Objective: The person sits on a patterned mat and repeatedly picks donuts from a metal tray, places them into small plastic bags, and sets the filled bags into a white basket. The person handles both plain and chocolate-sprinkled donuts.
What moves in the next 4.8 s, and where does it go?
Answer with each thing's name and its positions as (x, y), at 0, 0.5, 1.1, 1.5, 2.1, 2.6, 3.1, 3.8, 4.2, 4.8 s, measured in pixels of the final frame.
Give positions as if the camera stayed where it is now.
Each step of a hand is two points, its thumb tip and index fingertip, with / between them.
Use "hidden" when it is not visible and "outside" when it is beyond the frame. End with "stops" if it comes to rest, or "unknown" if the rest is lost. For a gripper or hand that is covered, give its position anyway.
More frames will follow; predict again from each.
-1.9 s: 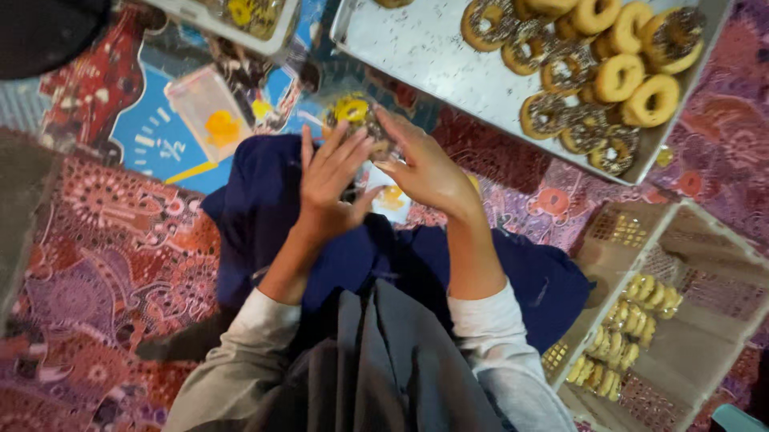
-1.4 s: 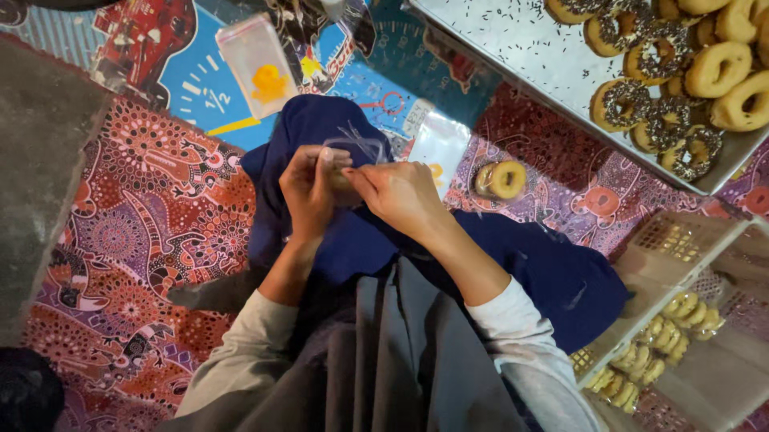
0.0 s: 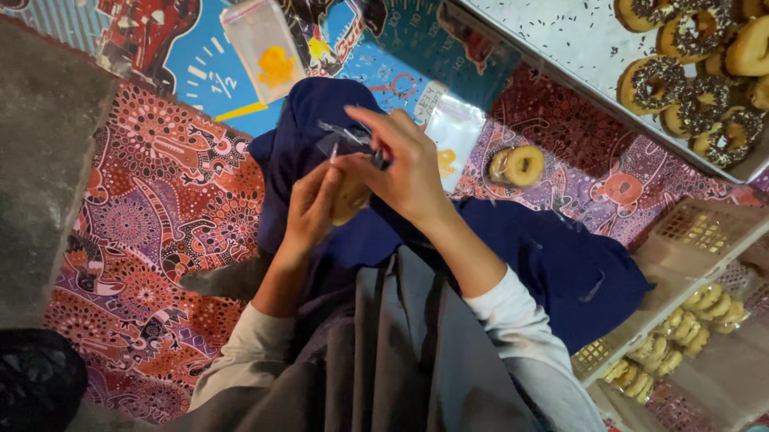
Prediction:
chocolate-sprinkled donut: (348, 196) (358, 167) (351, 123) (447, 164) (497, 163) (739, 274) (741, 262) (768, 270) stops
clear plastic bag with yellow logo: (346, 174) (353, 154) (354, 123) (448, 162) (499, 162) (741, 272) (741, 262) (768, 270) stops
stack of bagged donuts: (517, 166) (517, 166) (517, 166) (517, 166) (492, 173) outside (736, 258) (749, 261) stops
chocolate-sprinkled donut: outside outside outside outside outside outside outside outside outside (498, 48)
clear plastic bag with yellow logo: hidden hidden hidden hidden hidden (456, 141) (461, 139) (602, 105) (531, 50) outside
left hand: (335, 172)/(355, 160) (313, 172)/(304, 138) (328, 156)/(333, 164) (424, 166)/(421, 164) (493, 164)/(492, 160) (506, 175)/(512, 155) (464, 132)/(465, 129) (571, 109)/(591, 70) (516, 9)/outside outside
right hand: (352, 161)/(362, 126) (366, 179)/(368, 144) (393, 140)/(391, 145) (459, 154)/(476, 147) (513, 156)/(534, 143) (755, 280)/(758, 270) (746, 252)/outside (599, 157)/(633, 126) (536, 68)/(541, 46) (516, 74)/(549, 16)

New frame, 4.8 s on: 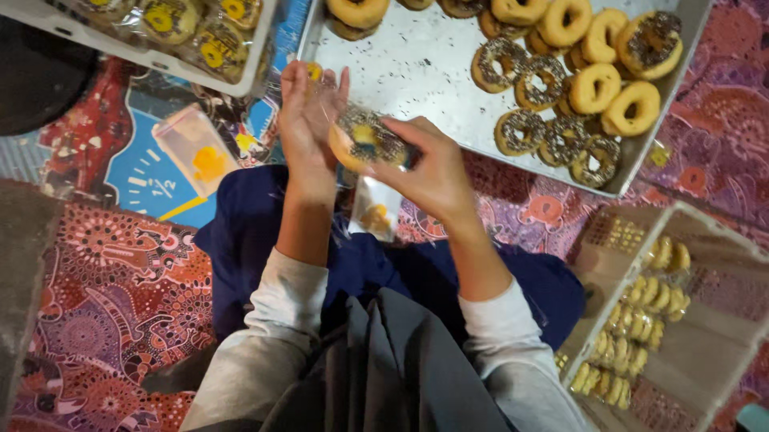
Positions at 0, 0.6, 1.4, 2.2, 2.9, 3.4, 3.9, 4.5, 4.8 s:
chocolate-sprinkled donut: (367, 142) (329, 163) (295, 272) (300, 271) (397, 213) (445, 219) stops
clear plastic bag with yellow logo: (322, 102) (323, 163) (289, 268) (297, 254) (394, 216) (444, 219) stops
chocolate-sprinkled donut: (499, 64) (499, 64) (499, 64) (499, 64) (499, 64) (499, 64) (499, 64) (482, 75) (367, 191)
clear plastic bag with yellow logo: hidden hidden hidden (382, 201) (382, 201) (390, 191) (397, 168) (310, 146) (311, 145)
left hand: (298, 78)/(298, 66) (362, 231)/(332, 190) (276, 245)/(280, 239) (260, 238)/(277, 237) (374, 214)/(370, 208) (395, 205)/(393, 187) (399, 209)/(399, 198) (276, 136)/(302, 141) (256, 133)/(294, 127)
right hand: (374, 167)/(390, 118) (346, 202)/(343, 154) (280, 250)/(263, 232) (309, 236)/(297, 237) (409, 204)/(408, 196) (408, 185)/(412, 177) (406, 207)/(405, 179) (460, 99)/(510, 65) (371, 214)/(382, 158)

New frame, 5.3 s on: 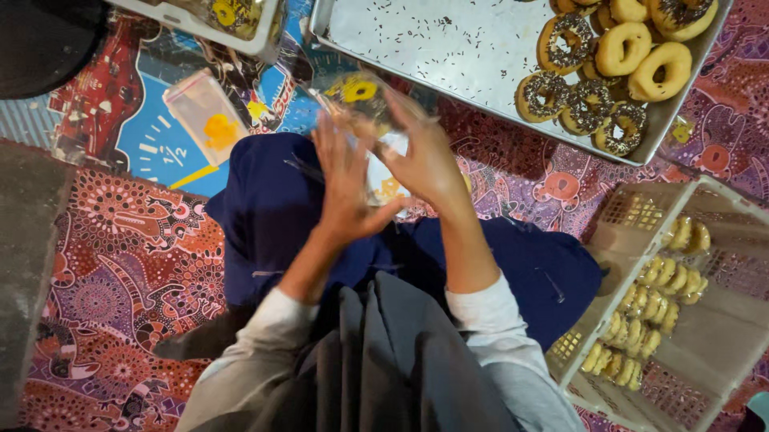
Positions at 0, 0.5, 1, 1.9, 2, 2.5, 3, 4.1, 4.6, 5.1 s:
chocolate-sprinkled donut: (364, 110) (300, 214) (305, 218) (321, 206) (319, 217) (325, 187) (471, 188) hidden (461, 188) (461, 188)
clear plastic bag with yellow logo: (357, 102) (305, 203) (306, 205) (316, 189) (316, 196) (328, 183) (467, 187) hidden (461, 188) (461, 188)
chocolate-sprinkled donut: hidden hidden hidden hidden hidden hidden hidden hidden outside (375, 115)
clear plastic bag with yellow logo: hidden hidden hidden hidden hidden (404, 166) (397, 164) (320, 75) (274, 67) (290, 68)
left hand: (393, 182)/(360, 130) (317, 209)/(299, 181) (272, 187)/(295, 184) (285, 193)/(276, 178) (276, 187)/(283, 178) (308, 188)/(303, 200) (411, 128)/(403, 121) (291, 59)/(286, 51) (220, 62)/(252, 46) (249, 57)/(274, 52)
right hand: (379, 133)/(381, 82) (315, 188)/(317, 187) (318, 204)/(315, 180) (327, 206)/(321, 186) (330, 195)/(318, 188) (355, 185)/(357, 188) (483, 179)/(494, 173) (357, 67)/(361, 56) (387, 30)/outside (369, 141)/(382, 99)

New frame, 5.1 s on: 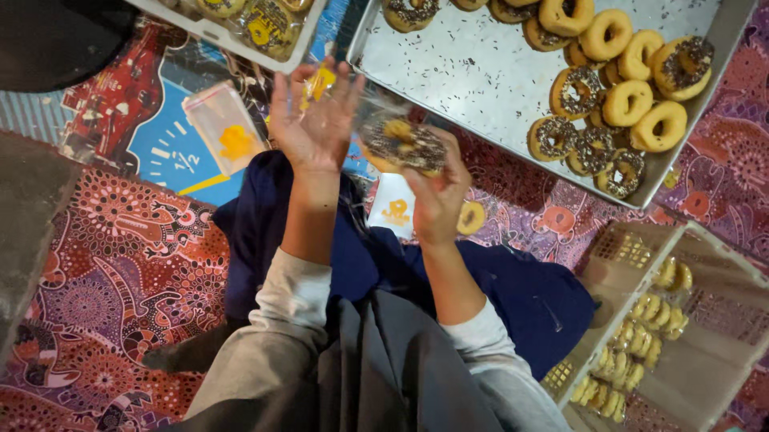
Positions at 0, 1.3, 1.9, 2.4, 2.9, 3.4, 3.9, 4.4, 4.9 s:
chocolate-sprinkled donut: (402, 145) (405, 176) (410, 176) (399, 220) (446, 235) (435, 154) (396, 160) (319, 258) (318, 262)
clear plastic bag with yellow logo: (322, 96) (393, 141) (390, 147) (410, 155) (402, 156) (439, 160) (398, 160) (327, 241) (320, 252)
left hand: (281, 83)/(306, 80) (344, 99)/(370, 102) (353, 100)/(374, 108) (374, 101)/(395, 119) (372, 102)/(385, 114) (416, 149)/(448, 121) (425, 254)/(424, 227) (306, 234)/(315, 229) (294, 244)/(300, 235)
right hand: (395, 169)/(409, 131) (407, 210)/(432, 175) (407, 206)/(433, 171) (409, 243)/(405, 206) (458, 256)/(453, 216) (428, 192)/(465, 157) (409, 201)/(419, 158) (325, 252)/(328, 248) (364, 217)/(363, 201)

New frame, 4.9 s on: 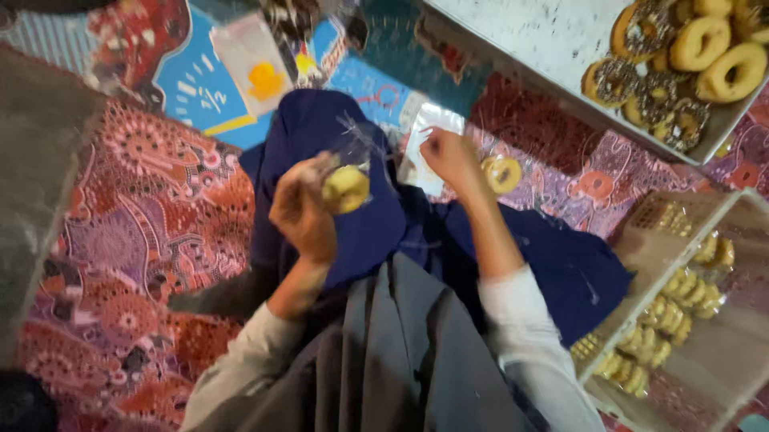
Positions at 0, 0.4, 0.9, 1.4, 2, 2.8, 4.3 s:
chocolate-sprinkled donut: (494, 175) (494, 175) (494, 175) (494, 175) (516, 169) (515, 173) (510, 163)
clear plastic bag with yellow logo: (493, 175) (493, 175) (493, 175) (493, 175) (513, 169) (522, 172) (508, 163)
chocolate-sprinkled donut: (503, 174) (503, 174) (503, 174) (503, 174) (552, 188) (521, 171) (520, 162)
clear plastic bag with yellow logo: (503, 174) (503, 174) (503, 174) (503, 174) (549, 188) (522, 172) (520, 162)
chocolate-sprinkled donut: (345, 188) (361, 192) (353, 155) (399, 168) (550, 180) (491, 159) (512, 157)
clear plastic bag with yellow logo: (350, 174) (369, 177) (356, 153) (400, 166) (547, 181) (493, 160) (512, 157)
left hand: (320, 166)/(326, 158) (317, 157)/(344, 156) (329, 171)/(330, 179) (399, 182)/(393, 187) (511, 170)/(503, 149) (493, 142)/(505, 139) (521, 128)/(497, 128)
right hand: (394, 149)/(394, 131) (383, 169)/(362, 154) (381, 151)/(384, 159) (415, 159)/(421, 148) (575, 183)/(559, 175) (566, 184)/(585, 162) (519, 159)/(520, 153)

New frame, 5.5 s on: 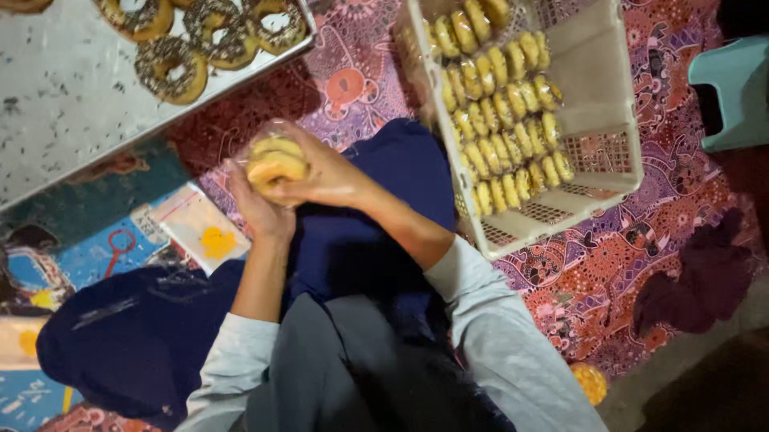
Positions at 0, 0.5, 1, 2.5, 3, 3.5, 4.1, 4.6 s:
chocolate-sprinkled donut: (276, 149) outside outside hidden hidden hidden hidden hidden
clear plastic bag with yellow logo: (276, 144) outside outside hidden hidden hidden hidden hidden
chocolate-sprinkled donut: (276, 161) outside outside hidden hidden hidden hidden hidden
clear plastic bag with yellow logo: (276, 158) outside outside hidden hidden hidden hidden hidden
chocolate-sprinkled donut: (276, 175) outside outside hidden hidden hidden hidden hidden
clear plastic bag with yellow logo: (276, 173) outside outside hidden hidden hidden hidden hidden
chocolate-sprinkled donut: hidden hidden hidden outside outside outside outside (50, 269)
clear plastic bag with yellow logo: (202, 228) (213, 230) (207, 247) (121, 203) (62, 232) outside outside (47, 266)
left hand: (229, 163)/(261, 139) (229, 206)/(223, 203) (206, 234)/(192, 234) (129, 211)/(100, 206) outside outside (13, 250)/(20, 207) (121, 286)/(69, 282)
right hand: (286, 181)/(287, 123) (542, 11)/outside (480, 24)/outside (160, 223)/(128, 203) (47, 175)/(68, 184) outside (18, 245)/outside (89, 276)/(24, 254)

